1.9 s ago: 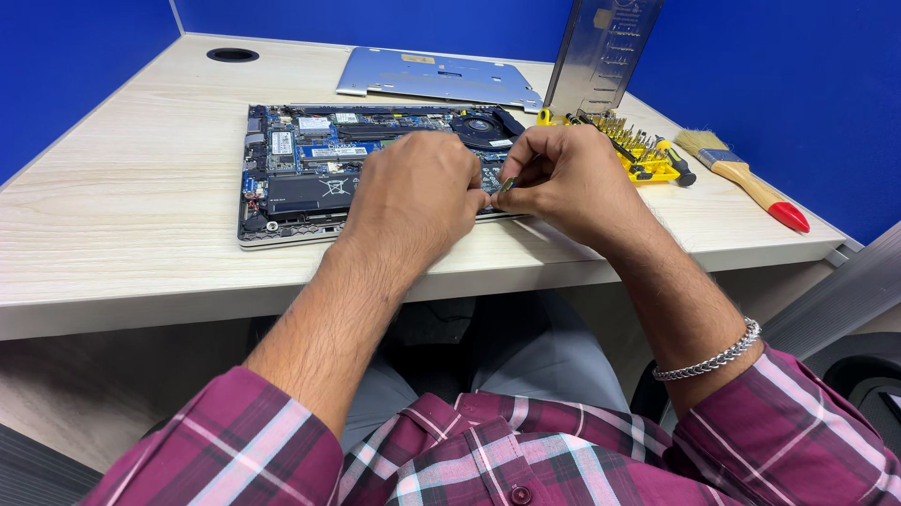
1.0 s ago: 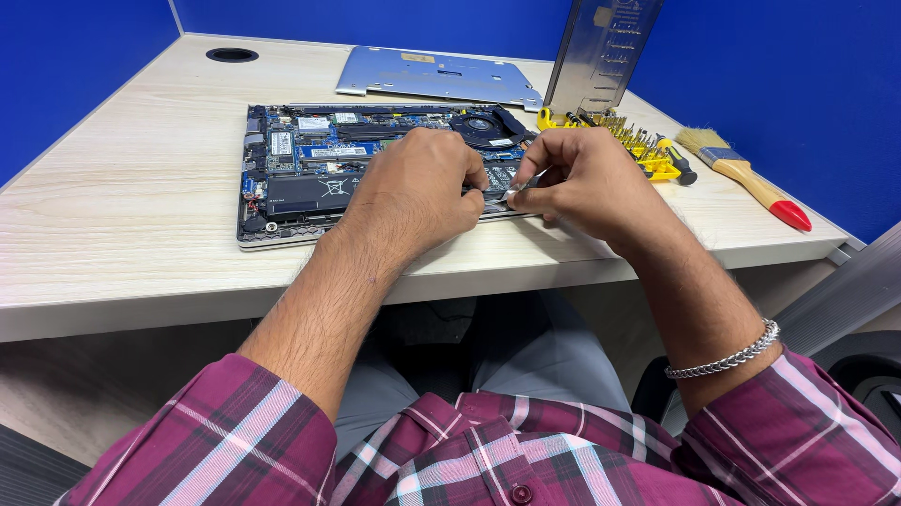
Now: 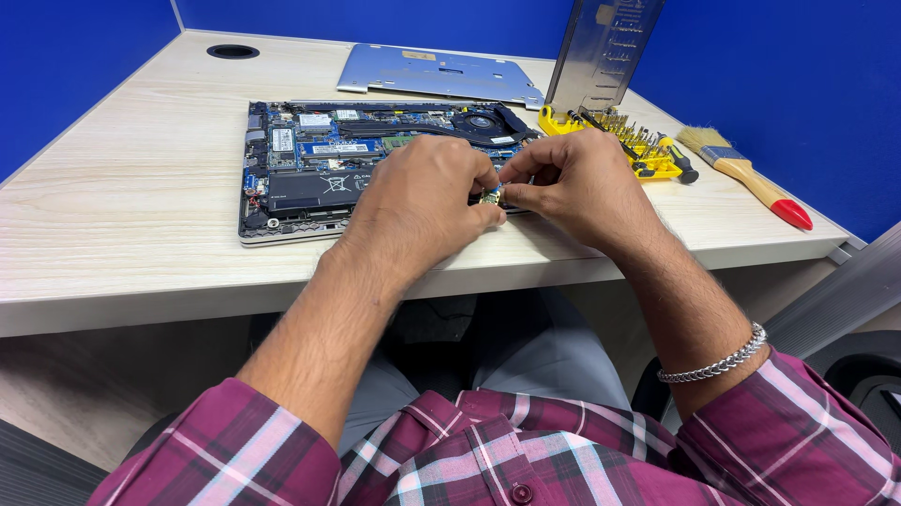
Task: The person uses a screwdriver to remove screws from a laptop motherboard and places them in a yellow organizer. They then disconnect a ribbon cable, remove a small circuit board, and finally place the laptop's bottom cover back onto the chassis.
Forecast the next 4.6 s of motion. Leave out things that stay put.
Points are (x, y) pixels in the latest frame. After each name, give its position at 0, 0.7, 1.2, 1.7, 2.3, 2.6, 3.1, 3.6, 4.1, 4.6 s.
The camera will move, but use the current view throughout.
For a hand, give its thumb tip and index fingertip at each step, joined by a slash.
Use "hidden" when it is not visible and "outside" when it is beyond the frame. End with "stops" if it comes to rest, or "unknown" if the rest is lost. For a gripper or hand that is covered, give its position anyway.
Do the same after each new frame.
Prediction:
small green circuit board with ribbon cable: (490, 198) (470, 198) (466, 207) (468, 204) (471, 205) (466, 204) (457, 206) (448, 207) (437, 212) (423, 214)
left hand: (499, 217)/(487, 187) (451, 202)/(471, 183) (443, 209)/(430, 194) (454, 205)/(440, 206) (456, 208)/(444, 201) (447, 207)/(444, 199) (414, 201)/(417, 182) (398, 196)/(410, 179) (386, 206)/(388, 187) (391, 204)/(396, 188)
right hand: (508, 195)/(509, 181) (502, 205)/(486, 191) (488, 210)/(487, 201) (481, 204)/(491, 197) (484, 207)/(484, 192) (485, 209)/(480, 195) (485, 209)/(476, 199) (473, 205)/(468, 201) (464, 212)/(463, 206) (450, 219)/(441, 208)

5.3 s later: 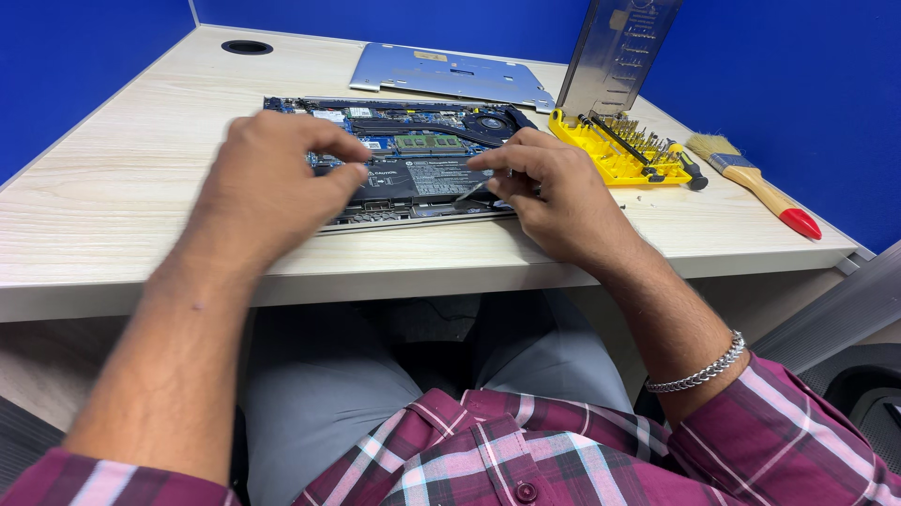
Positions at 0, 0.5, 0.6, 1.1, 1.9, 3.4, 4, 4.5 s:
small green circuit board with ribbon cable: (486, 179) (515, 156) (527, 152) (520, 167) (509, 192) (506, 181) (513, 187) (484, 176)
left hand: (360, 173)/(364, 155) (465, 207)/(460, 199) (471, 217)/(471, 206) (472, 216)/(474, 205) (468, 212)/(472, 201) (462, 209)/(479, 195) (464, 210)/(480, 196) (462, 213)/(481, 203)
right hand: (488, 187)/(471, 168) (503, 178)/(507, 167) (510, 179)/(516, 163) (506, 197)/(485, 158) (508, 203)/(498, 183) (508, 193)/(498, 173) (513, 196)/(504, 178) (545, 169)/(550, 102)

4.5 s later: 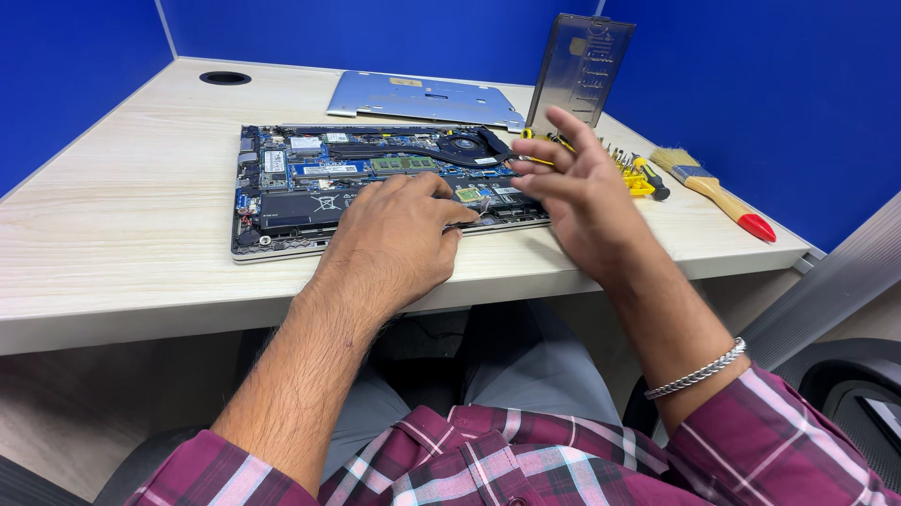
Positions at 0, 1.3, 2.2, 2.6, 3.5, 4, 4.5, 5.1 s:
small green circuit board with ribbon cable: (469, 195) (512, 181) (506, 201) (491, 206) (476, 197) (470, 200) (466, 186) (460, 206)
left hand: (449, 231)/(467, 221) (448, 230)/(466, 218) (465, 231)/(466, 201) (477, 218)/(467, 219) (454, 209)/(459, 205) (465, 216)/(464, 190) (457, 190)/(466, 171) (455, 214)/(457, 191)
right hand: (527, 187)/(528, 124) (508, 198)/(504, 177) (512, 216)/(502, 195) (504, 217)/(501, 198) (490, 213)/(498, 203) (487, 209)/(494, 198) (504, 210)/(498, 181) (480, 221)/(481, 205)

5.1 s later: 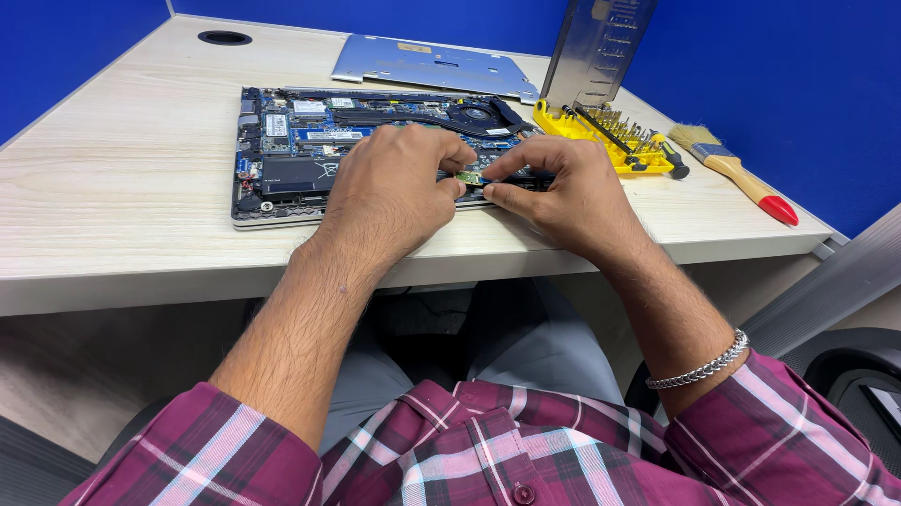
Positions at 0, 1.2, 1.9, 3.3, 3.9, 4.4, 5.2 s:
small green circuit board with ribbon cable: (469, 177) (481, 182) (488, 178) (479, 180) (503, 174) (501, 181) (509, 189)
left hand: (463, 185)/(466, 162) (463, 197)/(458, 166) (462, 189)/(465, 163) (475, 212)/(469, 161) (497, 175)/(502, 144) (464, 172)/(503, 132) (462, 198)/(484, 201)
right hand: (490, 193)/(491, 177) (503, 189)/(509, 174) (502, 190)/(493, 152) (496, 196)/(497, 177) (540, 201)/(533, 154) (526, 193)/(523, 176) (518, 200)/(523, 187)

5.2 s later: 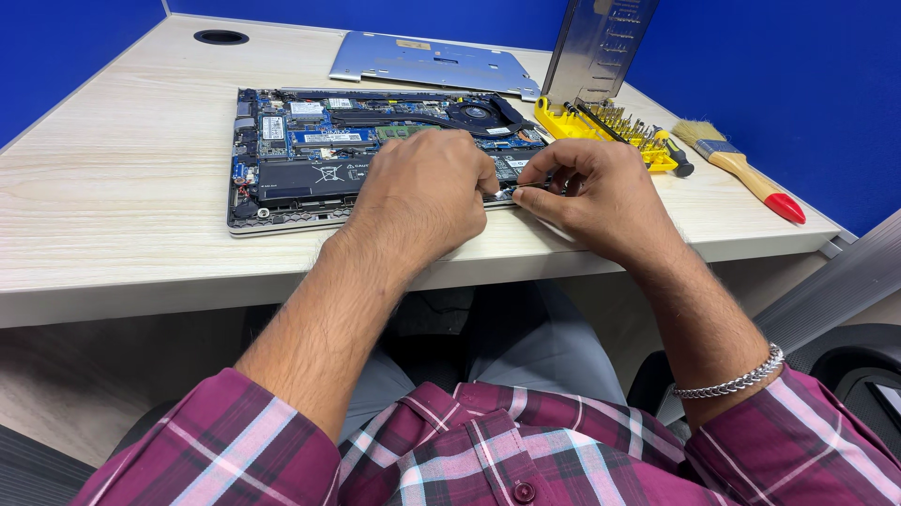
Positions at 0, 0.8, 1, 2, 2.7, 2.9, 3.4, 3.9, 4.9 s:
small green circuit board with ribbon cable: (512, 187) (504, 188) (502, 191) (507, 185) (513, 193) (507, 191) (509, 186) (486, 162) (488, 188)
left hand: (464, 196)/(487, 199) (501, 224)/(477, 194) (496, 225)/(471, 204) (494, 217)/(467, 200) (495, 223)/(470, 200) (497, 222)/(480, 202) (493, 221)/(472, 198) (464, 214)/(444, 195) (453, 192)/(443, 142)
right hand: (521, 198)/(526, 184) (525, 201)/(513, 184) (521, 202)/(511, 185) (522, 191)/(516, 177) (530, 198)/(521, 182) (526, 203)/(519, 187) (529, 195)/(526, 178) (501, 184)/(499, 150) (504, 196)/(501, 186)

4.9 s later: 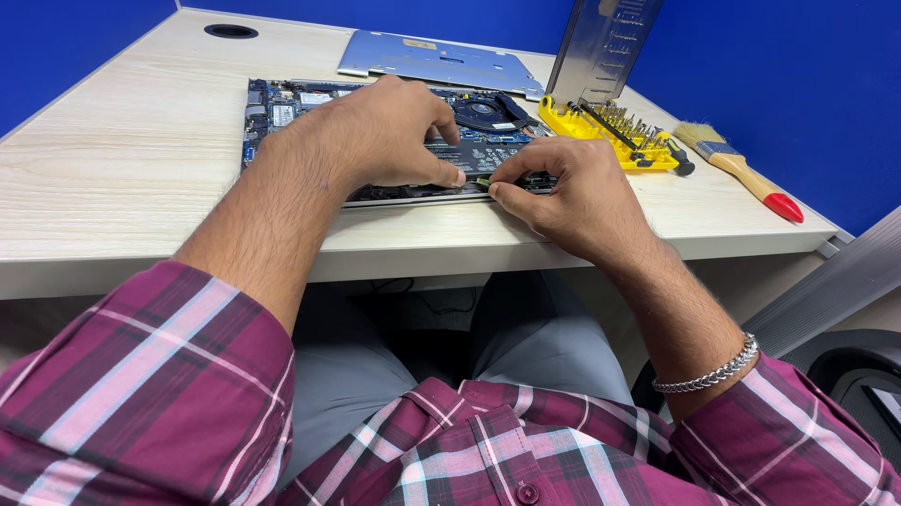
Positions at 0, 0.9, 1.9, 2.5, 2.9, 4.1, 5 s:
small green circuit board with ribbon cable: (484, 183) (474, 209) (451, 173) (459, 185) (454, 187) stops
left hand: (452, 186)/(442, 139) (376, 169)/(377, 141) (428, 178)/(432, 157) (449, 196)/(436, 184) (437, 182)/(425, 183) (436, 181)/(426, 174) (433, 179)/(424, 172)
right hand: (500, 190)/(498, 180) (470, 190)/(469, 173) (481, 183)/(475, 168) (475, 189)/(471, 174) (472, 184)/(473, 175) (479, 181)/(483, 174) (491, 191)/(478, 184)

